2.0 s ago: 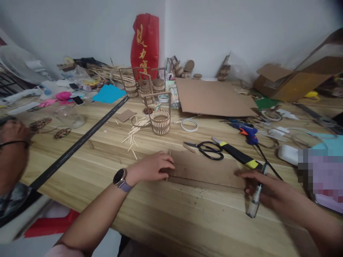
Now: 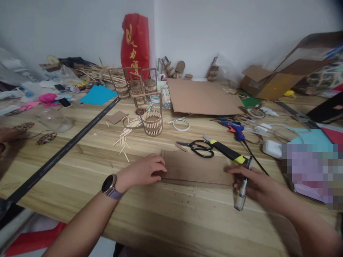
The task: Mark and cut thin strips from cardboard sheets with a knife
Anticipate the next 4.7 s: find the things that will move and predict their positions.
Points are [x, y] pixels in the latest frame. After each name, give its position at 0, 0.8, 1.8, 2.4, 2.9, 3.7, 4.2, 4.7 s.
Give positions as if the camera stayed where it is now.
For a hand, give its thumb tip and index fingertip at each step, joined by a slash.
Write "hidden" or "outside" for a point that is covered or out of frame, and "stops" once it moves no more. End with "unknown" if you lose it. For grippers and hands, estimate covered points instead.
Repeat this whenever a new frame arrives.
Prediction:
black pen with clear barrel: [244, 185] [244, 185] [243, 185] [243, 183] [243, 185] [244, 186] [242, 190] [239, 195]
long narrow cardboard strip: [196, 176] [196, 176] [195, 176] [197, 176] [199, 177] [203, 179] [201, 179] [196, 177]
left hand: [159, 177]/[165, 175] [159, 177]/[165, 175] [160, 177]/[166, 175] [165, 172]/[167, 180] [185, 177]/[201, 178] [185, 179]/[206, 178] stops

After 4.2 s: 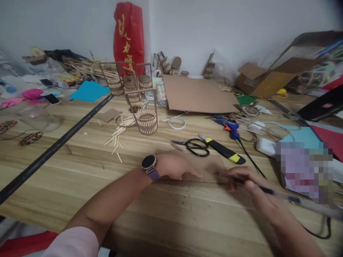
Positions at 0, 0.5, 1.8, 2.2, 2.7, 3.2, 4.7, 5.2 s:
black pen with clear barrel: [235, 189] [232, 194] [299, 200] [247, 197] [239, 196] [298, 204] [215, 196] [214, 195]
long narrow cardboard strip: [196, 178] [191, 177] [204, 177] [195, 179] [193, 179] [203, 178] [187, 176] [187, 176]
left hand: [180, 177]/[201, 177] [180, 177]/[199, 176] [180, 175]/[203, 178] [180, 174]/[202, 178] [181, 174]/[202, 177] [180, 175]/[203, 178] [163, 176]/[185, 172] [164, 175]/[185, 172]

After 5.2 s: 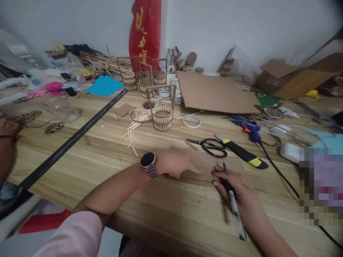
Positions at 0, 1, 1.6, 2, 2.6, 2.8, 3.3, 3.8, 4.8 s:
black pen with clear barrel: [233, 198] [232, 199] [232, 199] [249, 213] [199, 197] [198, 196] [198, 197] [194, 197] [205, 193]
right hand: [215, 182]/[211, 175] [215, 182]/[212, 177] [215, 182]/[212, 177] [220, 190]/[209, 175] [175, 182]/[174, 180] [174, 182]/[172, 181] [175, 181]/[173, 181] [174, 181]/[172, 181] [180, 180]/[179, 181]

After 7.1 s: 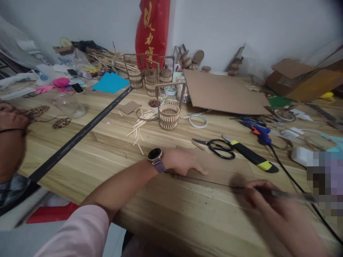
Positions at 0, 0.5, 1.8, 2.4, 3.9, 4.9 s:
black pen with clear barrel: [273, 193] [214, 148] [223, 143] stops
black and yellow utility knife: [249, 154] [249, 154] [251, 157] [241, 164] [244, 167] [252, 166]
long narrow cardboard strip: [211, 177] [215, 179] [210, 159] [210, 153] [211, 150] [214, 149]
small rectangular cardboard sheet: [212, 164] [212, 164] [216, 176] [214, 176] [208, 170] [212, 172]
left hand: [185, 171]/[206, 174] [199, 181]/[201, 175] [206, 189]/[202, 174] [205, 190]/[202, 167] [196, 189]/[192, 159] [190, 187]/[188, 162]
right hand: [245, 185]/[245, 193] [226, 154]/[228, 155] [256, 153]/[243, 157] [244, 161]/[235, 163] [242, 161]/[239, 169] [248, 160]/[241, 155]

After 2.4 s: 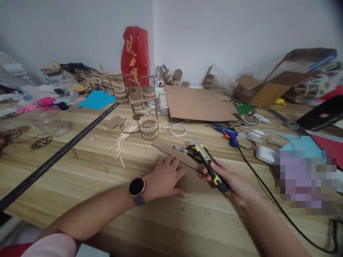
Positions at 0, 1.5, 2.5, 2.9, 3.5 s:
black and yellow utility knife: [210, 166] [212, 168] [221, 167] [223, 185] [206, 190]
small rectangular cardboard sheet: [193, 181] [188, 176] [190, 177] [189, 175] [187, 173]
left hand: [184, 196]/[181, 174] [177, 196]/[173, 167] [170, 195]/[169, 169] [170, 193]/[170, 168] [175, 174]/[171, 167]
right hand: [208, 163]/[206, 166] [206, 163]/[208, 171] [214, 162]/[212, 158] [206, 169]/[208, 178] [197, 189]/[192, 185]

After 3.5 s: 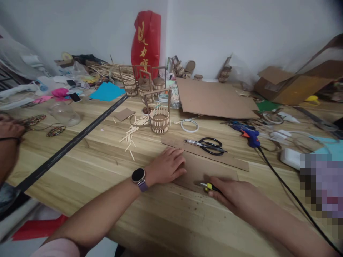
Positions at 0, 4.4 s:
left hand: [186, 172]/[182, 164] [188, 174]/[188, 160]
right hand: [210, 189]/[204, 184] [217, 190]/[210, 190]

